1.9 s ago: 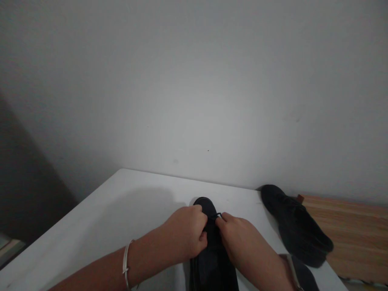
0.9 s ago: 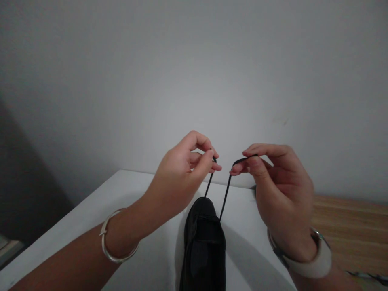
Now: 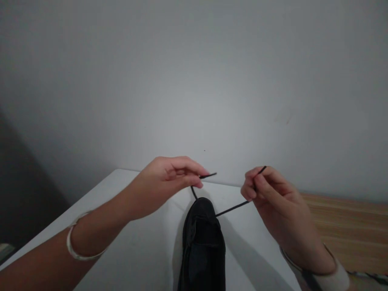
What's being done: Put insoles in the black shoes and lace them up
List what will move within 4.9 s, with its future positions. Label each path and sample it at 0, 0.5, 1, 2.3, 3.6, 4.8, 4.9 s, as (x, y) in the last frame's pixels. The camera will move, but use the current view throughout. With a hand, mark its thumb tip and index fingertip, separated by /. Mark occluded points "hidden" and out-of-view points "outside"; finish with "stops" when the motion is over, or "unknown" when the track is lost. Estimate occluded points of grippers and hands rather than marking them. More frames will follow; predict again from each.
black shoelace: (212, 215) (206, 221) (206, 223) (211, 224) (218, 217) (206, 230) (206, 230)
left hand: (202, 180)/(207, 177) (157, 189)/(157, 193) (185, 227)/(186, 232) (198, 235)/(199, 238) (228, 206)/(228, 201) (181, 229)/(184, 233) (182, 231)/(187, 238)
right hand: (256, 174)/(250, 176) (264, 213)/(262, 209) (227, 232)/(225, 240) (225, 233)/(220, 241) (227, 191)/(222, 193) (232, 246)/(231, 247) (230, 248)/(229, 252)

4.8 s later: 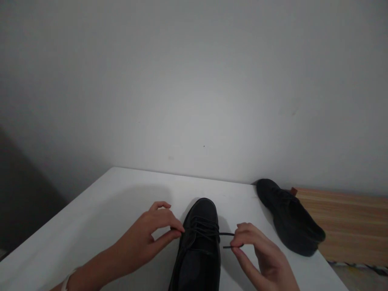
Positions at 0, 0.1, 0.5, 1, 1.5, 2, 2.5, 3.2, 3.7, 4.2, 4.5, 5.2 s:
black shoelace: (206, 231) (206, 231) (206, 231) (206, 233) (209, 229) (219, 232) (219, 229) (216, 232) (212, 233) (218, 235) (213, 233) (216, 244)
left hand: (179, 231)/(183, 235) (180, 234)/(186, 241) (186, 232)/(190, 242) (187, 245)/(199, 248) (192, 242)/(203, 248) (207, 242)/(211, 249) (224, 228)/(221, 232) (216, 245)/(224, 247) (189, 249)/(199, 261) (219, 242)/(220, 251) (211, 232)/(212, 240) (204, 251)/(212, 247)
right hand: (234, 249)/(233, 250) (232, 250)/(231, 254) (226, 250)/(220, 249) (223, 258)/(210, 250) (220, 231)/(213, 235) (226, 216)/(222, 224) (217, 215)/(216, 220) (212, 228)/(208, 231) (230, 215)/(228, 221) (223, 228)/(216, 236) (218, 235)/(218, 240) (226, 255)/(217, 255)

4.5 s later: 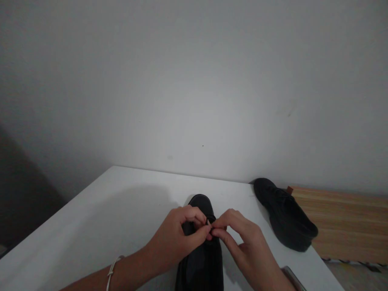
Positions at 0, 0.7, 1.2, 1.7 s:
black shoelace: (210, 228) (213, 238) (210, 228) (208, 232)
left hand: (208, 227)/(209, 235) (202, 246)/(209, 241) (211, 235)/(209, 246) (208, 248)/(213, 246)
right hand: (215, 230)/(214, 235) (222, 248)/(214, 248) (208, 228)/(204, 230) (214, 233)/(210, 235)

